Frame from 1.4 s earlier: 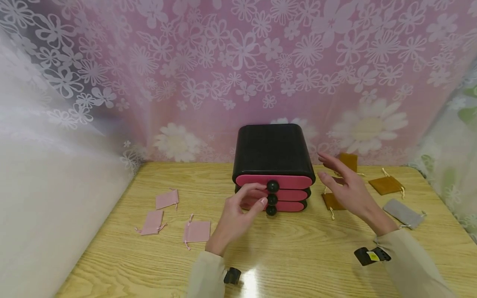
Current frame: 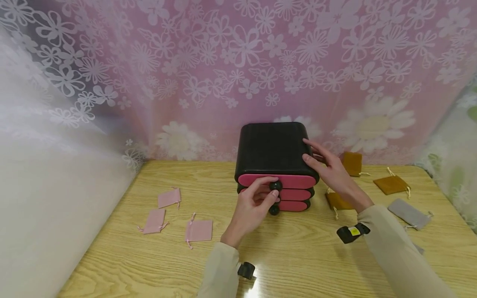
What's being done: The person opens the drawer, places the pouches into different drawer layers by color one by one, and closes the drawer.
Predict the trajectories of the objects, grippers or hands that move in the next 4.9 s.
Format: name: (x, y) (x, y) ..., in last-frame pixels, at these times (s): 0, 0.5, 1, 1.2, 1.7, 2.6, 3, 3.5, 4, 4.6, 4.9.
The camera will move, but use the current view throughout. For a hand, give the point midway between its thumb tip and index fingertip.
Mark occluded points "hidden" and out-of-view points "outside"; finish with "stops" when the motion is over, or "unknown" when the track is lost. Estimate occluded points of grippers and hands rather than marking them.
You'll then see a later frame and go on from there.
pink drawer with black knob: (277, 180) (277, 181) (277, 182) (277, 183) (277, 184) (278, 186) (278, 188) (279, 190) (279, 191) stops
left hand: (283, 187) (283, 187) (283, 189) (283, 189) (283, 191) (284, 195) (284, 198) (286, 202) (286, 206) (286, 211) (286, 213)

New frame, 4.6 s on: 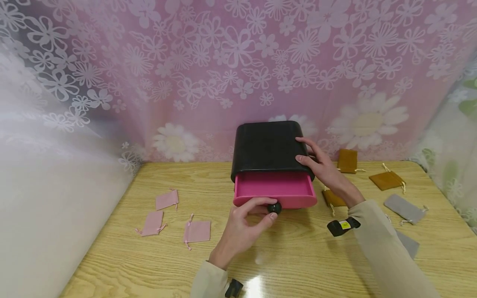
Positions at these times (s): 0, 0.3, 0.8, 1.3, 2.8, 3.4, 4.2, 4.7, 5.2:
left hand: (281, 209) (281, 212) (281, 214) (281, 216) (280, 222) (267, 223) (230, 219) (216, 217) (206, 223)

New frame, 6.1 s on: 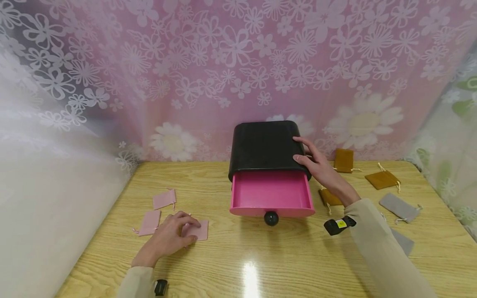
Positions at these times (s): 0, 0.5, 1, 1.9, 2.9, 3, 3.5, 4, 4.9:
pink drawstring pouch: (195, 230) (196, 230) (196, 229) (196, 223) (197, 209) (198, 208) (201, 199) (205, 192) (220, 184)
left hand: (204, 232) (204, 231) (205, 231) (203, 223) (205, 210) (206, 209) (208, 202) (211, 193) (224, 189)

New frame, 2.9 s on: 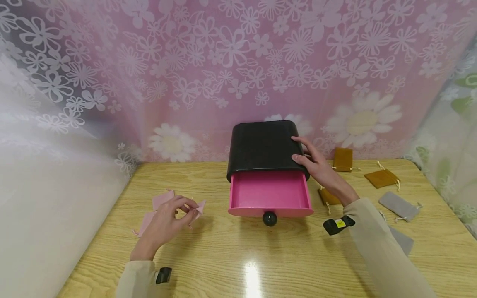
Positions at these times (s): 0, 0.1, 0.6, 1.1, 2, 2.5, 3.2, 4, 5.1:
pink drawstring pouch: (195, 210) (196, 208) (199, 200) (203, 193) (217, 185) (231, 185) (247, 182) (258, 184) (262, 184)
left hand: (204, 211) (205, 209) (207, 203) (209, 194) (222, 189) (235, 190) (250, 188) (261, 189) (266, 188)

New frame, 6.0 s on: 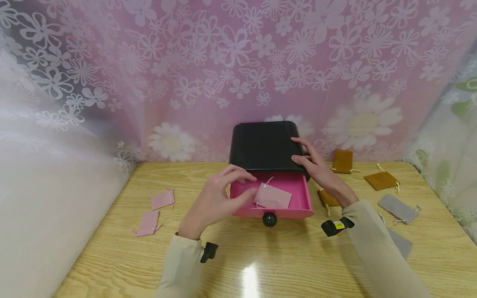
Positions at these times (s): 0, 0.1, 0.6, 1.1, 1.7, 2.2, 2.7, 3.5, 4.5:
left hand: (260, 187) (258, 187) (244, 180) (232, 182) (217, 188) (206, 190) (197, 189) (182, 190) (172, 199)

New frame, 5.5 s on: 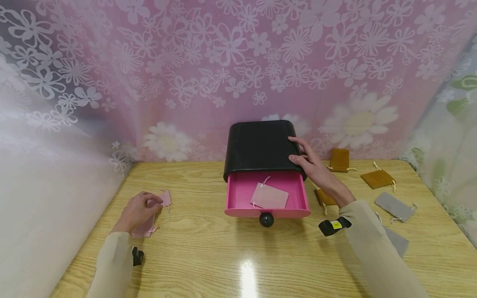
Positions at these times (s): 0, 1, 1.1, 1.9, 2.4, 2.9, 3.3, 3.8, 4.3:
pink drawstring pouch: (161, 199) (164, 194) (165, 192) (175, 182) (181, 177) (191, 174) (200, 172) (213, 173) (222, 174)
left hand: (169, 205) (170, 196) (171, 195) (179, 187) (184, 184) (191, 180) (199, 179) (210, 180) (221, 182)

